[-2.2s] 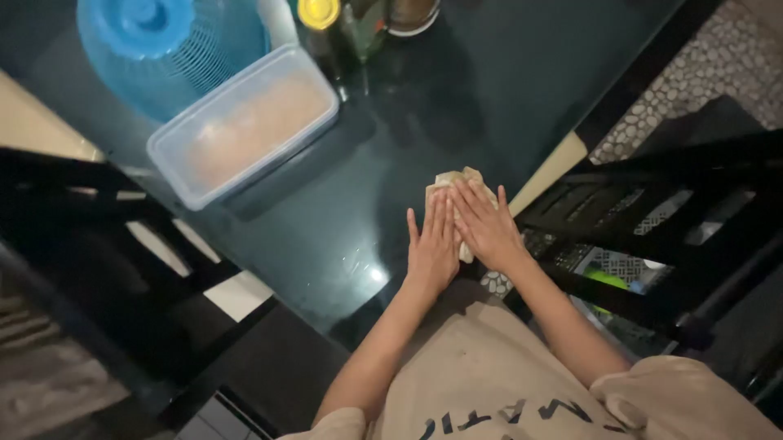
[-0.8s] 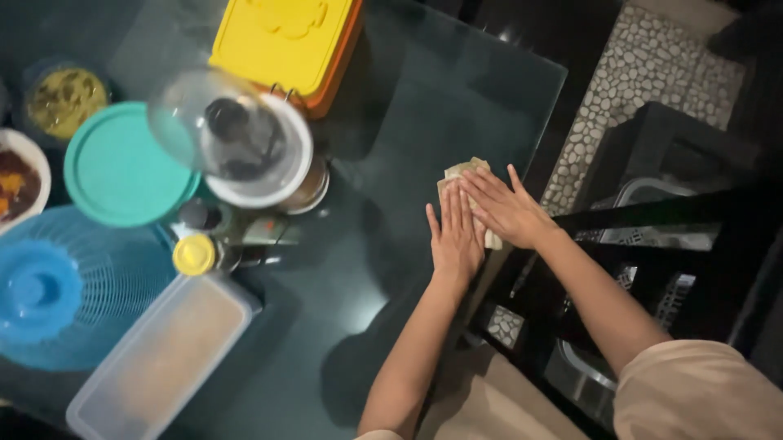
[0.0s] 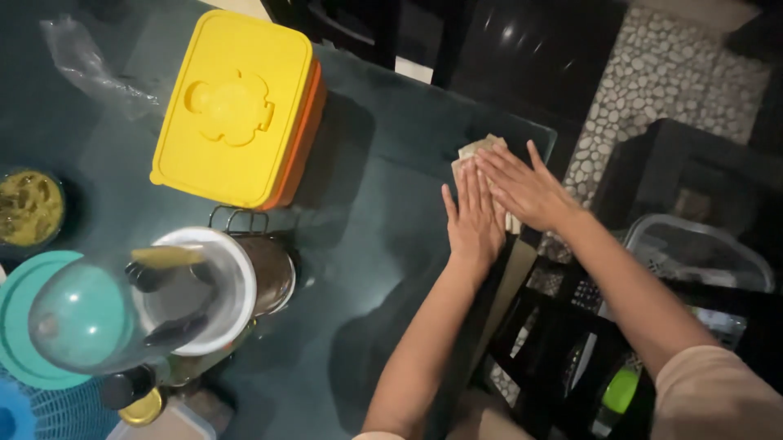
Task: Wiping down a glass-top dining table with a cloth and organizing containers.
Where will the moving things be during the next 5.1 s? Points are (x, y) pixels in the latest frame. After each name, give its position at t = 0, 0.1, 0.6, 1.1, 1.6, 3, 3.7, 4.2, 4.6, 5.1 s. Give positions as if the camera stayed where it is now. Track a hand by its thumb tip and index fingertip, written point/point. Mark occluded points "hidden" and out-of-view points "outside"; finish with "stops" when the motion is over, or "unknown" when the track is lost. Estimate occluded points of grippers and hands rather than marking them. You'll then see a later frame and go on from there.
beige wiping cloth: (485, 176) (487, 172) (497, 153) (498, 155) (507, 163) outside outside outside outside outside
left hand: (500, 204)/(479, 169) (502, 201)/(479, 166) (512, 178)/(489, 141) (512, 173)/(491, 134) (502, 201)/(483, 163) outside outside outside outside outside
right hand: (493, 192)/(479, 159) (494, 187)/(480, 155) (506, 163)/(494, 132) (504, 157)/(494, 126) (495, 184)/(487, 149) outside outside outside outside outside

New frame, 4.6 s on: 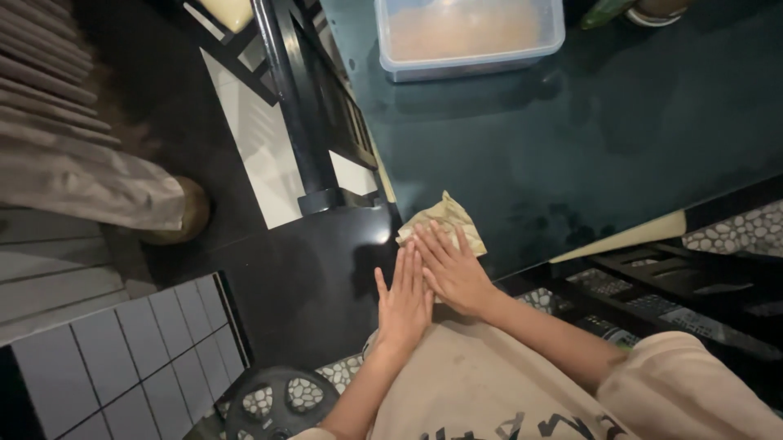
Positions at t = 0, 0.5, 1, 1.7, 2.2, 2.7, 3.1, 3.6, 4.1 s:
beige wiping cloth: (442, 232) (433, 244) (433, 245) (483, 203) (570, 112) (644, 25) outside outside outside
left hand: (431, 290)/(414, 251) (435, 283)/(417, 246) (437, 282)/(420, 243) (485, 238)/(470, 199) (568, 150)/(563, 106) (639, 68)/(636, 25) (703, 22)/outside (727, 2)/outside outside
right hand: (424, 270)/(415, 235) (429, 265)/(420, 233) (433, 265)/(424, 233) (484, 220)/(477, 187) (572, 126)/(568, 93) (648, 34)/(646, 4) outside outside outside

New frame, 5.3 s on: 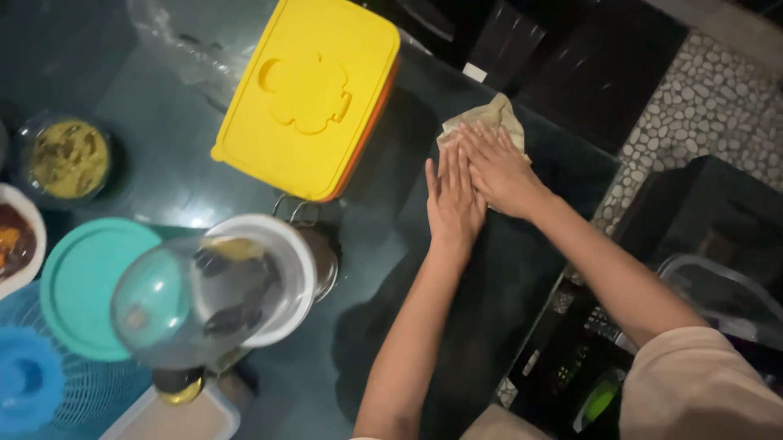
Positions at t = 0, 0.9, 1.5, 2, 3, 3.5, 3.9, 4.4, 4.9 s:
beige wiping cloth: (486, 137) (469, 208) (444, 303) (431, 413) outside outside outside outside outside
left hand: (481, 187)/(460, 148) (464, 260)/(445, 222) (453, 350)/(425, 317) outside/(410, 431) outside outside outside outside outside
right hand: (470, 172)/(459, 135) (455, 247)/(443, 210) (439, 349)/(419, 314) outside/(410, 412) outside outside outside outside outside

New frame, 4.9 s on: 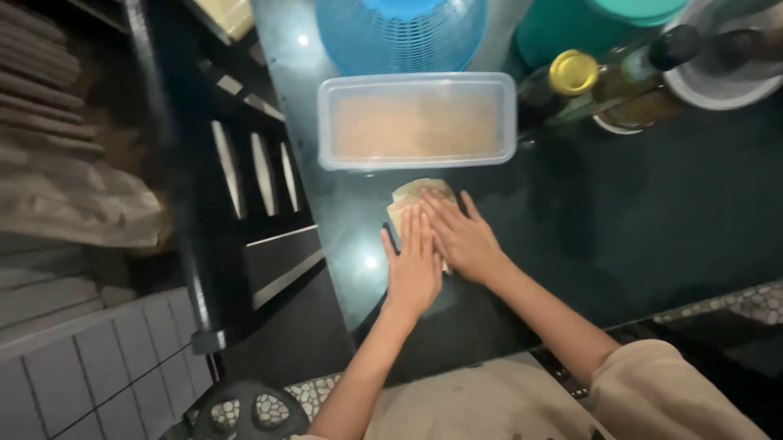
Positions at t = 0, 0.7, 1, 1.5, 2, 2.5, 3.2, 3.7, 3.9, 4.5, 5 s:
beige wiping cloth: (422, 216) (511, 141) (560, 114) (585, 120) (675, 76) (759, 28) outside (780, 21) (754, 31) (675, 80) (582, 129)
left hand: (439, 254)/(422, 214) (525, 182)/(513, 138) (569, 150)/(564, 112) (592, 152)/(585, 109) (678, 105)/(682, 67) (743, 60)/(757, 23) (759, 54)/(782, 18) (744, 60)/(767, 21) (718, 73)/(736, 35) (651, 116)/(659, 81) (564, 179)/(566, 143)
right hand: (434, 236)/(423, 203) (518, 164)/(511, 130) (570, 129)/(564, 95) (591, 135)/(587, 108) (679, 89)/(674, 68) (766, 34)/(772, 11) outside (769, 32)/(782, 8) (744, 41)/(755, 19) (649, 106)/(658, 79) (570, 155)/(574, 127)

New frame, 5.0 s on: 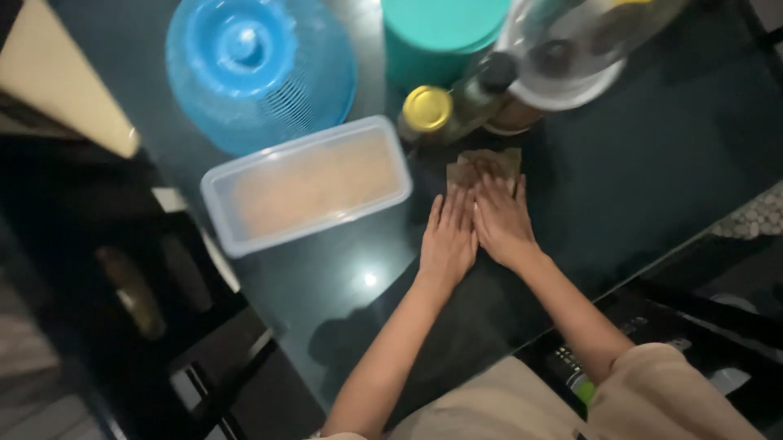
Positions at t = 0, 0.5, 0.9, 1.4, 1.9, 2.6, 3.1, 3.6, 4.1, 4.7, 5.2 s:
beige wiping cloth: (483, 180) (371, 287) (303, 342) (222, 373) (226, 394) (329, 303) (438, 207) (559, 106) (636, 21) outside (672, 0)
left hand: (476, 230)/(471, 195) (384, 323)/(369, 286) (329, 369)/(309, 334) (268, 394)/(237, 367) (281, 412)/(247, 386) (366, 333)/(339, 297) (460, 253)/(438, 213) (555, 160)/(546, 121) (615, 76)/(619, 39) (638, 48)/(649, 11) (631, 58)/(640, 25)
right hand: (476, 208)/(475, 179) (378, 302)/(375, 272) (318, 350)/(310, 317) (251, 385)/(232, 355) (265, 406)/(240, 380) (355, 320)/(339, 290) (452, 238)/(437, 204) (547, 152)/(542, 125) (617, 64)/(618, 43) (652, 26)/(662, 3) (646, 33)/(655, 10)

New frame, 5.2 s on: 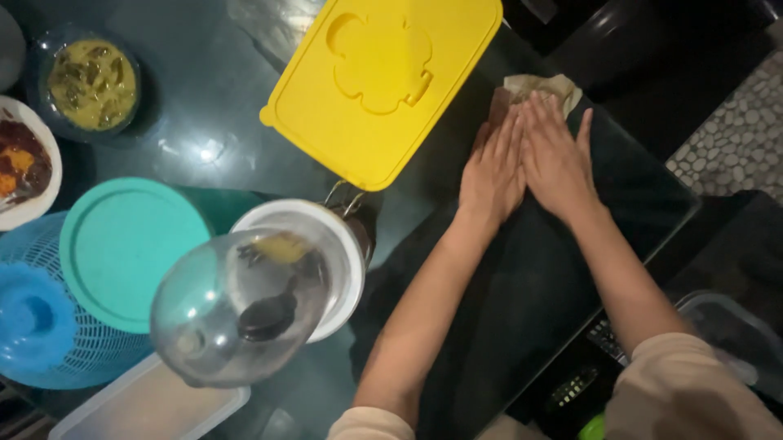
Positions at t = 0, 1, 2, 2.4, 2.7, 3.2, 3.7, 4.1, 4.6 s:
beige wiping cloth: (535, 111) (444, 289) outside outside outside outside outside outside hidden
left hand: (525, 161)/(521, 118) (432, 368)/(414, 330) outside outside outside outside outside/(339, 423) (459, 346)/(410, 287) (434, 246)/(390, 234)
right hand: (527, 139)/(530, 103) (433, 354)/(420, 318) outside outside outside outside (359, 436)/(349, 408) (475, 287)/(465, 258) (481, 100)/(506, 27)

